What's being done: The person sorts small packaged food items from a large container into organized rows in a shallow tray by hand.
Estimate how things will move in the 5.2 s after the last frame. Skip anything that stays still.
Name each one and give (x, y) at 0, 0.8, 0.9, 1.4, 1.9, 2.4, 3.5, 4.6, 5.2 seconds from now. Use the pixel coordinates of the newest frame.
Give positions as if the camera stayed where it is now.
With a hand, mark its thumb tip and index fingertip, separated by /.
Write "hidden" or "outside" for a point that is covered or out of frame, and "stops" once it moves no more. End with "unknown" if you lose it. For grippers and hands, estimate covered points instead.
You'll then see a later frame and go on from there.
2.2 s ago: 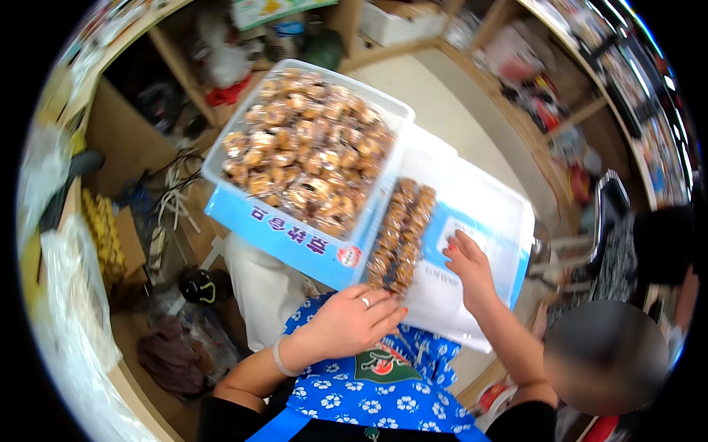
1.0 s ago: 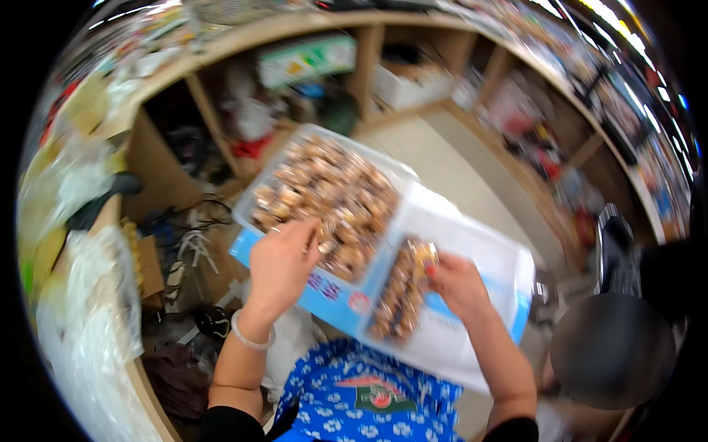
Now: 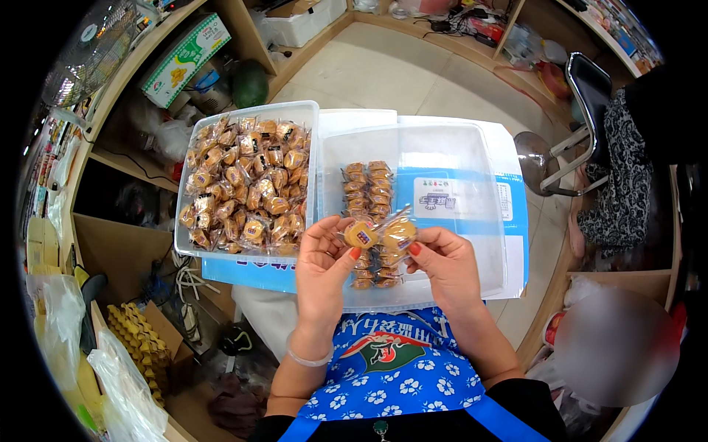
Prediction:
wrapped round golden pastry: (361, 234) (358, 236) (357, 240) (360, 240) (378, 245) (422, 268) hidden hidden hidden
wrapped round golden pastry: (398, 232) (395, 231) (375, 239) (372, 243) (386, 255) (422, 275) hidden hidden hidden
wrapped round golden pastry: hidden hidden hidden hidden hidden hidden hidden (239, 203) (282, 165)
left hand: (356, 249)/(338, 216) (352, 249)/(339, 233) (354, 250)/(341, 241) (361, 261)/(338, 250) (380, 268)/(354, 248) (380, 270)/(385, 251) (413, 277)/(416, 272) (431, 261)/(446, 252) (416, 274)/(421, 269)
right hand: (413, 244)/(406, 235) (408, 250)/(401, 247) (391, 257)/(385, 253) (381, 260)/(378, 256) (389, 265)/(389, 231) (436, 275)/(426, 257) (339, 209)/(332, 204) (234, 199)/(246, 200) (285, 168)/(282, 166)

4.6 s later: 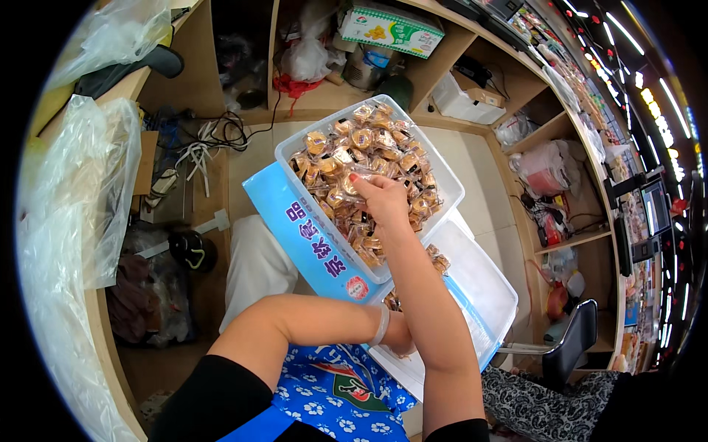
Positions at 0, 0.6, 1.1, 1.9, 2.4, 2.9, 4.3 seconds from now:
wrapped round golden pastry: (352, 182) (411, 201) (388, 210) (425, 325) (406, 333) (403, 341) hidden
left hand: (408, 346)/(420, 349) (395, 347)/(396, 345) (398, 347)/(396, 345) (389, 341)/(394, 346) (396, 326)/(407, 321) (390, 330)/(410, 330) (390, 328)/(394, 328)
right hand: (354, 176)/(358, 186) (414, 205)/(410, 200) (392, 215)/(387, 204) (420, 332)/(429, 322) (404, 341)/(412, 326) (402, 348)/(410, 334) (382, 353)/(387, 352)

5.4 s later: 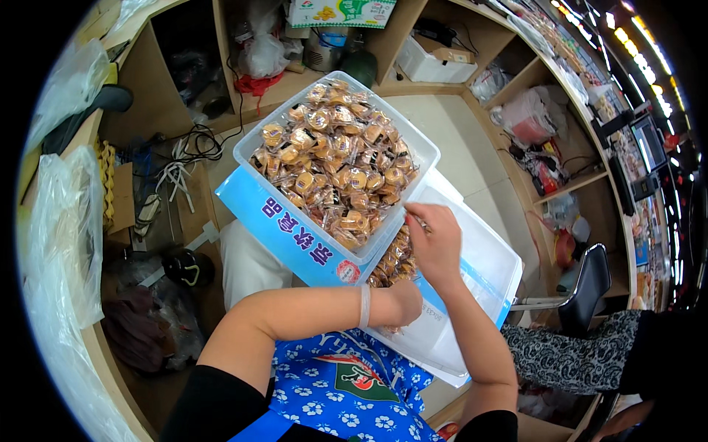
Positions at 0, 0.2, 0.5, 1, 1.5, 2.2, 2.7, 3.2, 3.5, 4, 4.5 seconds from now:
wrapped round golden pastry: hidden hidden (357, 189) (372, 178) (371, 192) (412, 282) (404, 290) (402, 300) (406, 300) hidden hidden
left hand: (396, 321)/(396, 313) (425, 306)/(436, 296) (434, 304)/(451, 292) (414, 306)/(423, 301) (433, 302)/(444, 294) (390, 303)/(396, 301) (389, 300)/(400, 300) (398, 293)/(408, 286) (397, 295)/(406, 287) (396, 306)/(403, 297) (401, 306)/(401, 302)
right hand: (414, 219)/(411, 205) (367, 181)/(372, 170) (360, 192)/(367, 180) (377, 179)/(383, 162) (366, 195)/(372, 181) (409, 290)/(420, 277) (409, 298)/(411, 283) (410, 296)/(420, 272) (405, 296)/(413, 277) (437, 227)/(439, 212) (386, 181)/(400, 173)

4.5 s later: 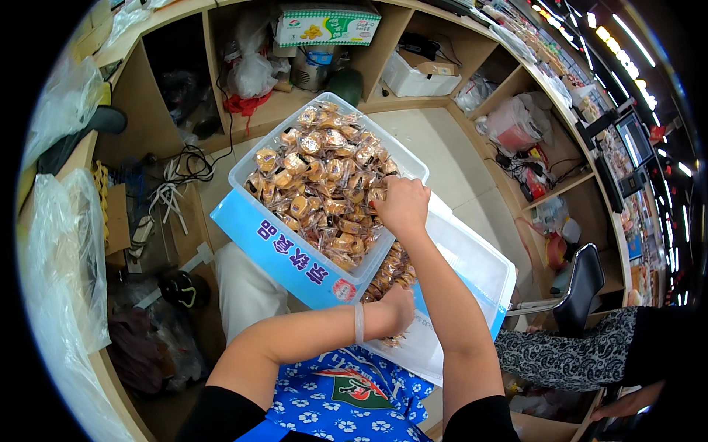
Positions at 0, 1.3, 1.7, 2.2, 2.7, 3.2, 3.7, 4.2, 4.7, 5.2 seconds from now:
wrapped round golden pastry: (377, 196) (364, 217) (373, 208) (349, 186) (373, 191) (326, 177) (403, 210) (414, 288) (410, 285) (410, 297)
left hand: (398, 319)/(397, 316) (399, 321)/(403, 314) (394, 323)/(400, 315) (428, 309)/(434, 305) (428, 313)/(436, 307) (431, 318)/(442, 312) (398, 321)/(395, 316) (385, 312)/(400, 306) (386, 312)/(403, 306) (386, 309)/(409, 292)
right hand: (376, 200)/(390, 192) (367, 224)/(362, 209) (378, 212)/(374, 201) (354, 190)/(358, 185) (374, 194)/(372, 186) (333, 181)/(337, 169) (408, 222)/(411, 204) (416, 296)/(421, 281) (412, 295)/(412, 281) (419, 292)/(417, 273)

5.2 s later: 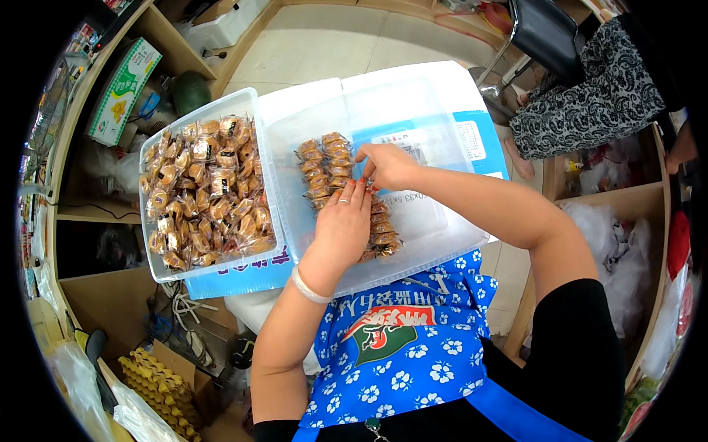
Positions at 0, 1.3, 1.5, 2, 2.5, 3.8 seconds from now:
wrapped round golden pastry: hidden (180, 159) (171, 180) (177, 193) (181, 199) (363, 168)
left hand: (362, 222)/(366, 188) (394, 211)/(394, 192) (399, 206)/(398, 188) (398, 210)/(397, 192) (389, 201)/(394, 184) (366, 214)/(371, 194)
right hand: (378, 176)/(361, 161) (179, 149)/(172, 140) (173, 167)/(165, 159) (184, 188)/(162, 179) (190, 192)/(167, 189) (375, 168)/(361, 157)

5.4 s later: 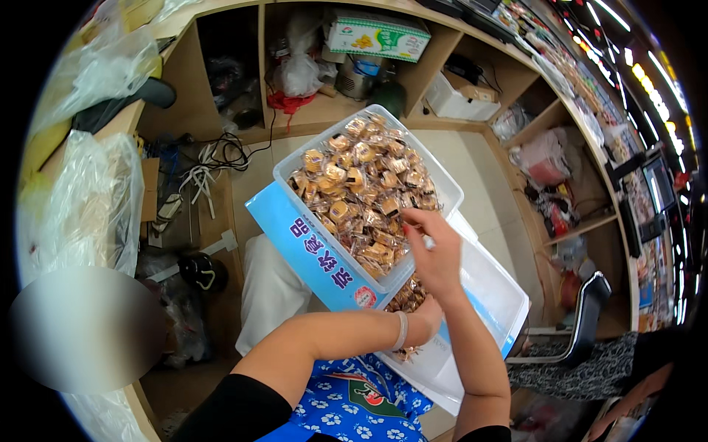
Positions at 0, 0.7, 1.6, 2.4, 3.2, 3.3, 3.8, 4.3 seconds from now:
wrapped round golden pastry: hidden (346, 214) (374, 188) (390, 211) (446, 281) (448, 281) (449, 284) (450, 287)
left hand: (437, 319)/(440, 309) (444, 327)/(445, 320) (409, 311)/(422, 297) (406, 313)/(419, 300) (395, 298)/(407, 292) (400, 304)/(410, 298) (403, 309)/(410, 302) (400, 310)/(403, 302)
right hand: (410, 227)/(409, 211) (354, 207)/(354, 197) (363, 219)/(365, 216) (380, 228)/(386, 218) (448, 282)/(448, 261) (450, 283)/(454, 260) (452, 285)/(458, 262) (454, 286)/(459, 263)

